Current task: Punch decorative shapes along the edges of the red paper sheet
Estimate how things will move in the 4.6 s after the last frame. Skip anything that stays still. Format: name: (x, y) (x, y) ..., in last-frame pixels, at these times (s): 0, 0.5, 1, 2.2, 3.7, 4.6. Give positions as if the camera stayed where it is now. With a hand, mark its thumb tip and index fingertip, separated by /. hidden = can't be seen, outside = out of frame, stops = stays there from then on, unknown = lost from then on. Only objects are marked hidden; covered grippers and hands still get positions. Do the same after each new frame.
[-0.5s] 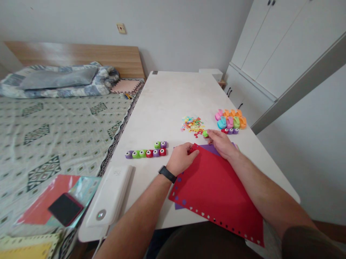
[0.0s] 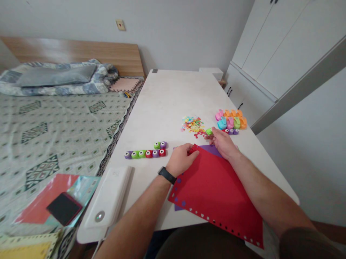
small green craft punch: (209, 132) (207, 133) (205, 135) (205, 135) (242, 133) (241, 131)
right hand: (213, 128)/(209, 133) (210, 130)/(206, 133) (208, 132)/(205, 134) (206, 132)/(205, 135) (244, 132)/(243, 131) (241, 133)/(242, 129)

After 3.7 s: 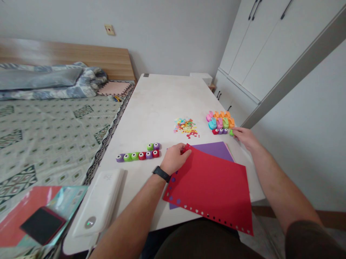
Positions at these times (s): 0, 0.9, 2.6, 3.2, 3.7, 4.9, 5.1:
small green craft punch: (150, 147) (150, 147) (149, 136) (194, 142) (194, 145) stops
right hand: (232, 132)/(231, 130) (230, 132)/(230, 129) (150, 136)/(152, 133) (194, 147)/(192, 139) (195, 151)/(192, 142) stops

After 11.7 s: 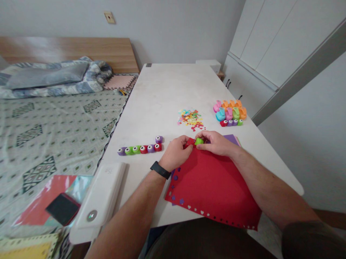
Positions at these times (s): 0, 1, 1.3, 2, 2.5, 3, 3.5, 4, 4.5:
left hand: (194, 146)/(194, 146) (193, 145)/(194, 145) (193, 146)/(194, 145) (194, 145)/(193, 145) (193, 146)/(192, 147) (193, 145)/(190, 149) (193, 145)/(191, 149) (193, 147)/(194, 148) (202, 151)/(195, 147)

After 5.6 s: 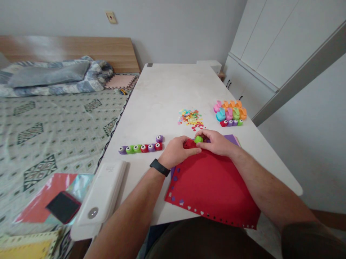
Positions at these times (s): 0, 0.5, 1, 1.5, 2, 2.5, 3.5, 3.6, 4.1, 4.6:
small green craft punch: (198, 140) (202, 129) (204, 126) (204, 122) (209, 116) (247, 120) (245, 122) stops
left hand: (201, 149)/(193, 146) (195, 146)/(192, 148) stops
right hand: (197, 146)/(196, 141) (204, 127)/(201, 131) (207, 123)/(203, 129) (208, 121)/(204, 125) (212, 117)/(212, 116) (250, 117)/(250, 120) (248, 120)/(247, 119) stops

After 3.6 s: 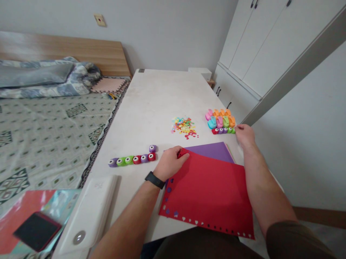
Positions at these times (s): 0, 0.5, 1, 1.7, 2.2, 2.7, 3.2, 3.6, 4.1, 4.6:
red paper sheet: (207, 191) (206, 191) (207, 192) (206, 193) (205, 193) (205, 186) stops
small purple craft punch: (153, 149) (153, 149) (153, 149) (153, 149) (152, 139) (188, 141) (192, 143) (191, 147) stops

